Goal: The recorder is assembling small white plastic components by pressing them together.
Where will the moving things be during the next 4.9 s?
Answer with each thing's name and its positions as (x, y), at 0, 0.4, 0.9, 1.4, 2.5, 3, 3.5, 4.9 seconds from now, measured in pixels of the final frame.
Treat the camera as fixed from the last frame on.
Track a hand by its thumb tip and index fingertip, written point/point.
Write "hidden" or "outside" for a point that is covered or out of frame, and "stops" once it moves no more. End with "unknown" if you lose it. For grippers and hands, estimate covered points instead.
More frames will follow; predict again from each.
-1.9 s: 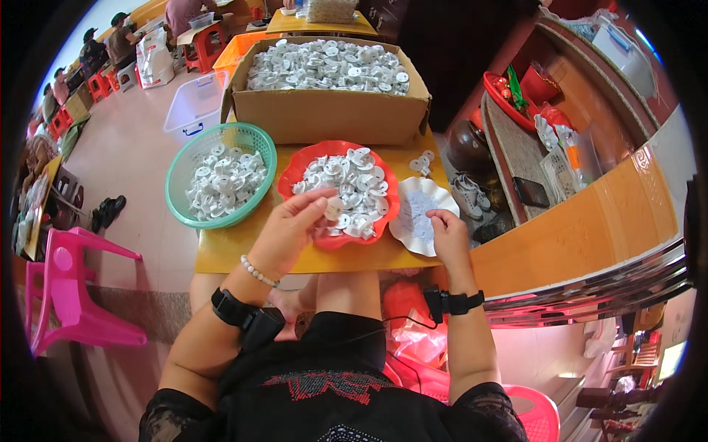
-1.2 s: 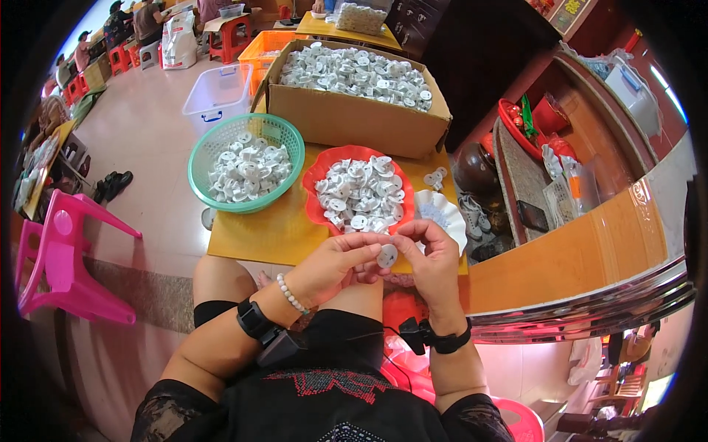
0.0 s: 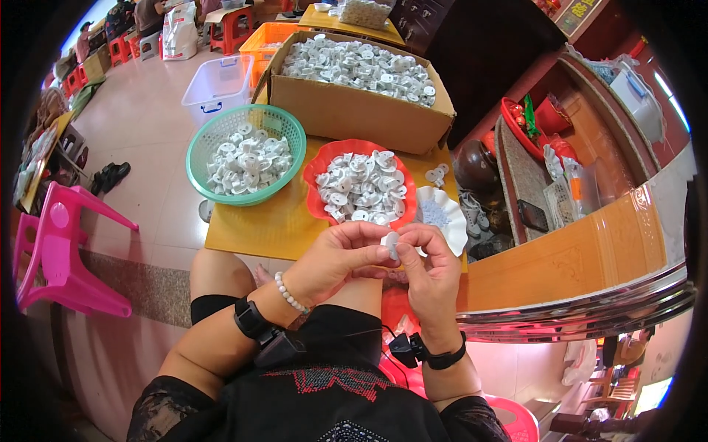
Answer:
small white plastic disc: hidden hidden hidden hidden (363, 214) (383, 246) (391, 254) (322, 171)
left hand: (384, 251)/(391, 235) (386, 252)/(391, 237) (385, 254)/(390, 238) (265, 153)/(261, 131) (351, 205)/(357, 205) (380, 257)/(385, 234) (380, 264)/(388, 232) (309, 182)/(313, 159)
right hand: (400, 244)/(402, 245) (399, 248)/(400, 244) (398, 248)/(402, 245) (437, 236)/(439, 232) (446, 229)/(447, 228) (429, 238)/(430, 235) (402, 258)/(406, 254) (441, 227)/(441, 221)

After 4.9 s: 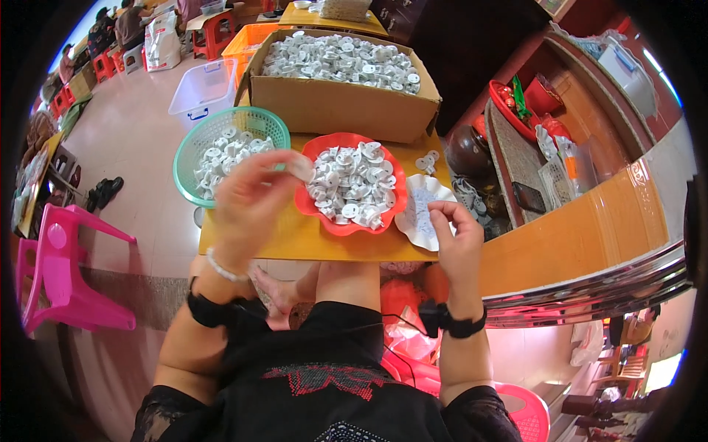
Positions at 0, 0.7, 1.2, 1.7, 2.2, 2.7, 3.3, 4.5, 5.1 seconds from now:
small white plastic disc: hidden hidden (326, 199) (347, 221) (367, 231) (377, 240) (378, 244) (368, 233) hidden
left hand: (289, 181)/(291, 156) (342, 213)/(342, 202) (340, 205)/(334, 200) (343, 227)/(353, 206) (362, 245)/(374, 215) (369, 247)/(381, 226) (375, 255)/(387, 229) (358, 241)/(368, 216) (309, 196)/(313, 176)
right hand: (430, 215)/(431, 209) (427, 225)/(428, 227) (431, 219)/(430, 217) (437, 218)/(436, 215) (441, 214)/(441, 206) (398, 238)/(401, 231) (386, 247)/(391, 245) (396, 237)/(397, 232) (427, 230)/(431, 228)

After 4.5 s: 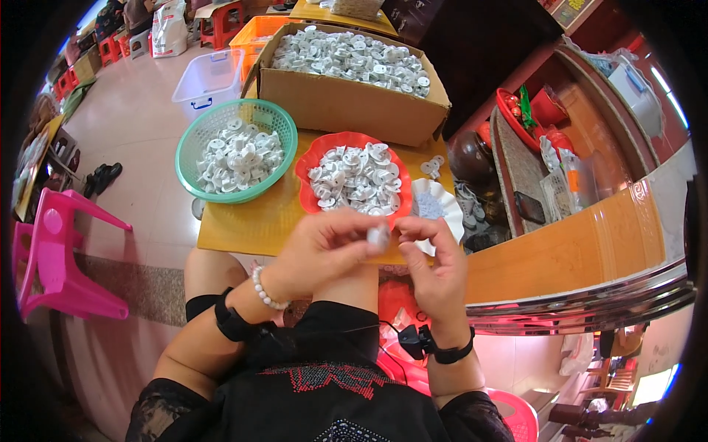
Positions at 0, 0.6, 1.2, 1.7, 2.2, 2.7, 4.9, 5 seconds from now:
small white plastic disc: hidden hidden hidden (354, 205) (376, 238) (380, 245) hidden hidden
left hand: (367, 244)/(379, 220) (317, 195)/(323, 174) (363, 218)/(369, 212) (359, 216)/(360, 205) (368, 253)/(379, 222) (374, 259)/(379, 207) (342, 205)/(349, 192) (355, 215)/(362, 204)
right hand: (405, 243)/(406, 237) (430, 235)/(434, 233) (433, 228)/(435, 228) (439, 227)/(442, 221) (398, 244)/(403, 239) (388, 248)/(394, 246) (426, 229)/(429, 228) (426, 229)/(429, 228)

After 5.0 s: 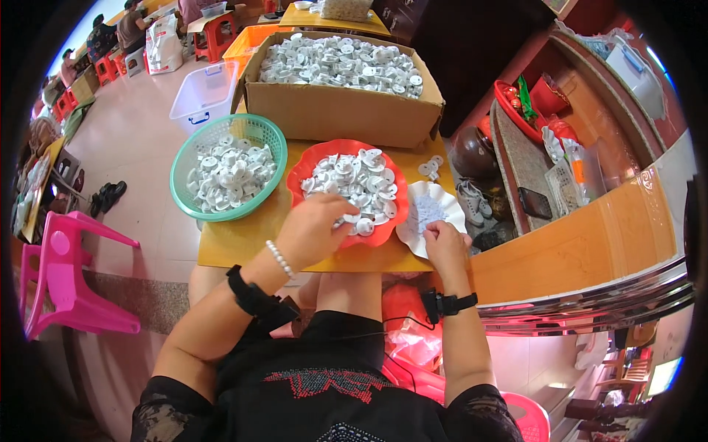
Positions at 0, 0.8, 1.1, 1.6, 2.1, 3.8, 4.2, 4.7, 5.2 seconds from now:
small white plastic disc: hidden hidden (342, 213) (355, 240) (368, 251) stops
left hand: (347, 225)/(354, 213) (357, 220)/(353, 212) (333, 212)/(337, 200) (333, 241)/(355, 221) (353, 255)/(369, 233) (360, 264)/(371, 236) (361, 269)/(373, 240) (366, 270)/(375, 240) (364, 262)/(374, 235)
right hand: (426, 232)/(429, 231) (430, 229)/(431, 230) (434, 227)/(438, 226) (435, 227)/(439, 227) (432, 224)/(433, 220) (382, 262)/(385, 256) stops

